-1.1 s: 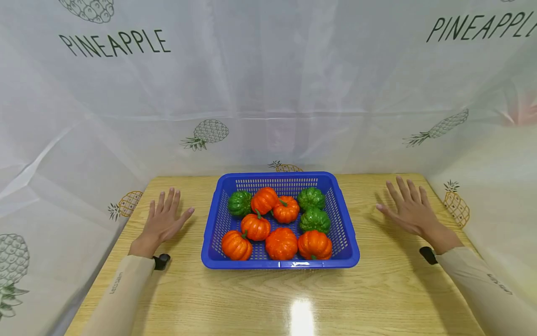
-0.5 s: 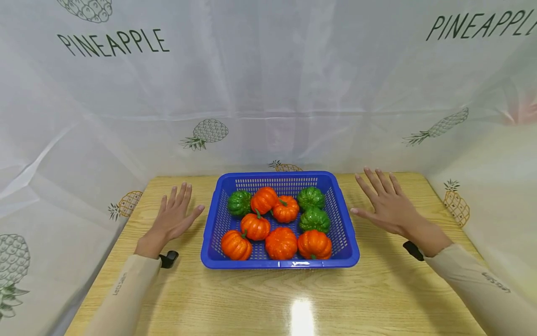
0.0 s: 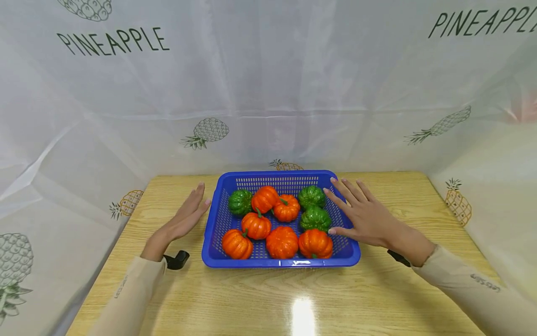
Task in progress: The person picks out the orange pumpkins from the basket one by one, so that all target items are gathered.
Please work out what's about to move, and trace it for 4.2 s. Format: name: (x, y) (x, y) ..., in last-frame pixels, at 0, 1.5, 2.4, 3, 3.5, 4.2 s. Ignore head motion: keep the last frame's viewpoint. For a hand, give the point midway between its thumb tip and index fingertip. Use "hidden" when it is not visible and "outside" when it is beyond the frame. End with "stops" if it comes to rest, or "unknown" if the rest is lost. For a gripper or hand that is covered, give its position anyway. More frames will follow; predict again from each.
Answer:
small orange pumpkin: (315, 245) (315, 244) (332, 213) (364, 190) (369, 194) (359, 195)
left hand: (204, 192) (213, 206) stops
right hand: (330, 212) (316, 250) (338, 214) (374, 192) (380, 194) (369, 194)

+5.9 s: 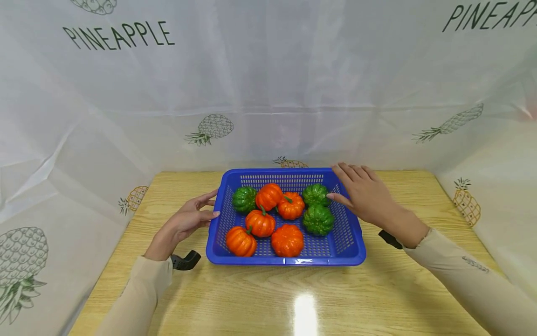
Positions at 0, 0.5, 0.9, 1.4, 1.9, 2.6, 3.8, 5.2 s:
small orange pumpkin: (268, 197) (268, 197) (268, 197) (268, 198) (270, 195) (309, 181) (392, 181) (390, 190)
right hand: (335, 182) (289, 195) (274, 199) (267, 196) (270, 193) (315, 179) (404, 181) (403, 189)

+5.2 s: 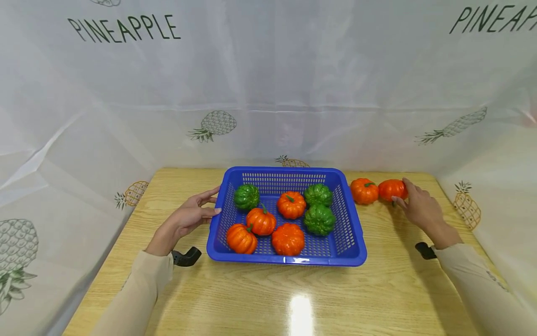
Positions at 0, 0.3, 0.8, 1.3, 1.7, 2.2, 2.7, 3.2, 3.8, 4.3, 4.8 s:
small orange pumpkin: (291, 205) (291, 205) (291, 205) (291, 205) (291, 205) (291, 205) (291, 205) (289, 205) (286, 202) (292, 198) (330, 188)
right hand: (405, 191) (406, 193) (408, 193) (395, 187) (355, 185) (307, 198) (293, 206) (290, 207) (283, 208) (293, 202) (336, 193)

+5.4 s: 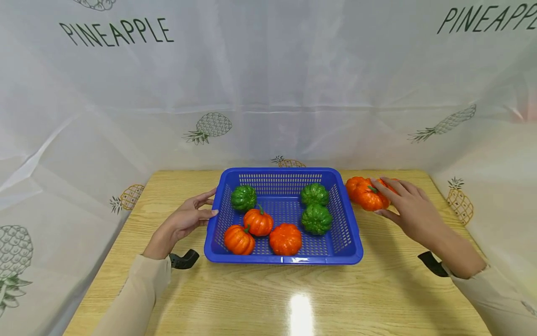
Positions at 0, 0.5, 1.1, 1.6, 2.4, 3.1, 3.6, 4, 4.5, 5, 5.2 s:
small orange pumpkin: (373, 195) (371, 213) (364, 217) stops
small orange pumpkin: (285, 240) (285, 240) (285, 240) (285, 240) (285, 240) (285, 240) (285, 240) (285, 240) (288, 230) (312, 212) (323, 208)
right hand: (380, 200) (379, 218) (371, 221) (369, 219) (370, 210) (302, 220) (288, 236) (285, 239) (291, 231) (317, 213) (329, 210)

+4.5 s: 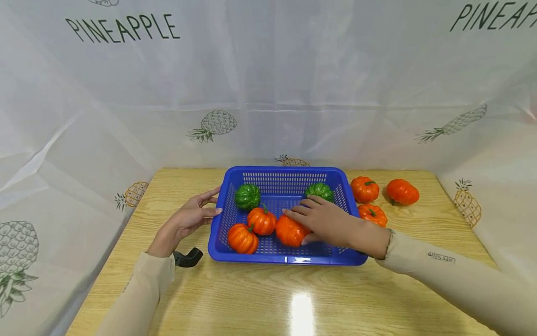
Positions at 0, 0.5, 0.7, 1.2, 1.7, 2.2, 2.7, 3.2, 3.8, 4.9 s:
small orange pumpkin: (292, 230) (317, 212) (328, 208) (364, 199) (390, 203) (402, 208) (407, 214) (405, 218) stops
right hand: (295, 231) (322, 213) (335, 210) (372, 203) (397, 207) (411, 212) (418, 217) (414, 221) (409, 220) (377, 206)

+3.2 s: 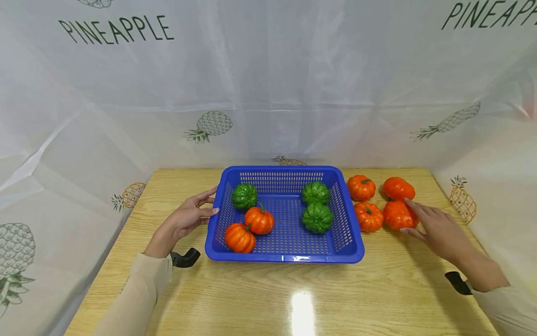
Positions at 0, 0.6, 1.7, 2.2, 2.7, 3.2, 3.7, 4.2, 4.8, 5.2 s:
small orange pumpkin: (259, 220) (259, 220) (259, 220) (259, 220) (259, 220) (259, 220) (259, 220) (258, 221) (261, 219) (273, 213)
right hand: (409, 219) (405, 217) (372, 205) (324, 208) (296, 213) (277, 216) (266, 218) (261, 219) (261, 218) (273, 215)

